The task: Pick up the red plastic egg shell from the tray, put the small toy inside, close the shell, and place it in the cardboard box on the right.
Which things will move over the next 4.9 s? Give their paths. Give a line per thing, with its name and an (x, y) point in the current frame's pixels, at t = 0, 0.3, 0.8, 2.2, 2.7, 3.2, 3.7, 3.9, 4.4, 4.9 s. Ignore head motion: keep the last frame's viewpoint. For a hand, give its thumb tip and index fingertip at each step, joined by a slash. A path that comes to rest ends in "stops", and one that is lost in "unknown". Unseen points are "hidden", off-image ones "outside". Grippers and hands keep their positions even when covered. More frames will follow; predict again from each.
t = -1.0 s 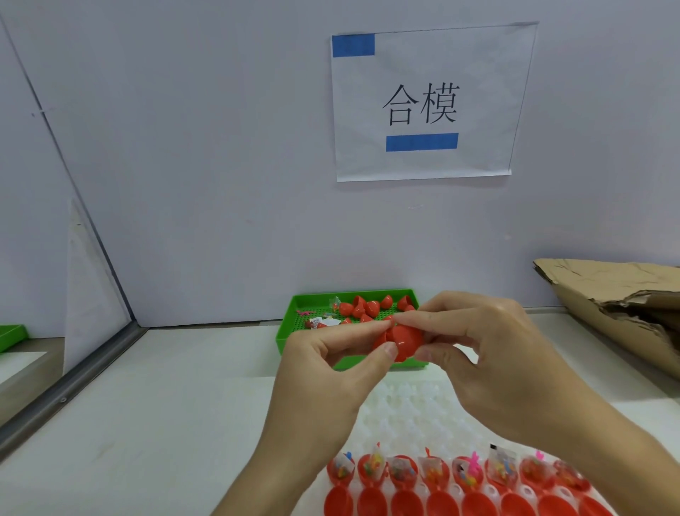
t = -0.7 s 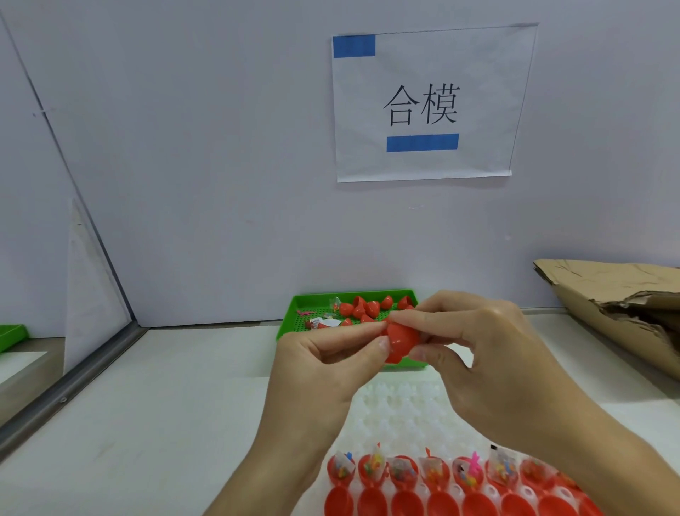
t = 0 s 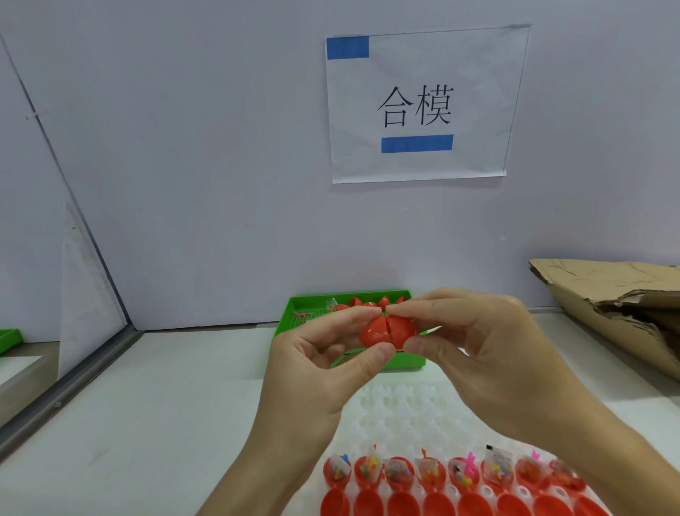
red plastic egg shell: (388, 332) (386, 328) (390, 331) (383, 346) (376, 331) (394, 338) (394, 347) (392, 339) (387, 353) (391, 352)
left hand: (394, 351)/(387, 307) (394, 349)/(384, 299) (400, 360)/(395, 316) (374, 351)/(379, 315) (390, 352)/(387, 311) (408, 363)/(410, 312) (385, 355)/(392, 312) (403, 358)/(395, 312) (404, 365)/(401, 344) (398, 361)/(393, 342)
right hand: (401, 340)/(382, 310) (407, 344)/(394, 311) (401, 347)/(393, 313) (388, 350)/(373, 333) (402, 333)/(382, 310) (414, 330)/(360, 332) (403, 345)/(361, 344) (402, 334)/(363, 339) (385, 347)/(358, 349) (367, 357)/(356, 346)

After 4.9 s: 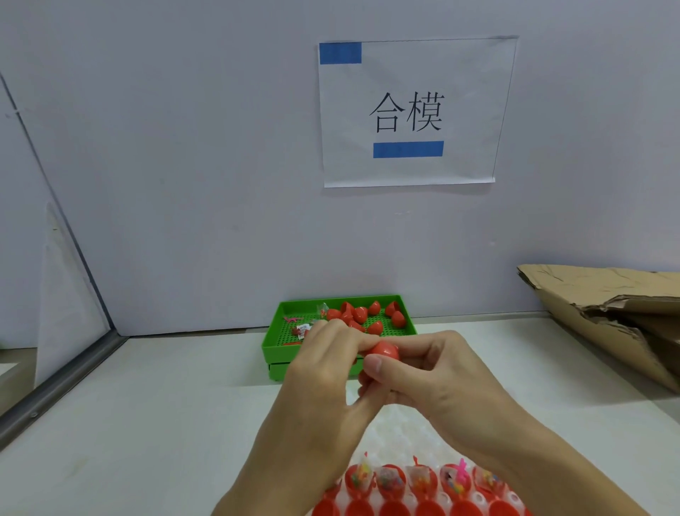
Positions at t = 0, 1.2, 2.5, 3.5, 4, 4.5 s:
red plastic egg shell: (382, 357) (361, 336) (386, 347) (374, 341) (365, 337) (434, 293)
left hand: (390, 367)/(385, 348) (353, 338)/(370, 333) (376, 347)/(392, 326) (379, 345)/(390, 319) (357, 330)/(385, 339) (372, 336)/(373, 333)
right hand: (358, 363)/(348, 351) (386, 345)/(366, 321) (387, 355)/(386, 332) (369, 363)/(367, 321) (366, 360)/(367, 315) (426, 300)/(434, 275)

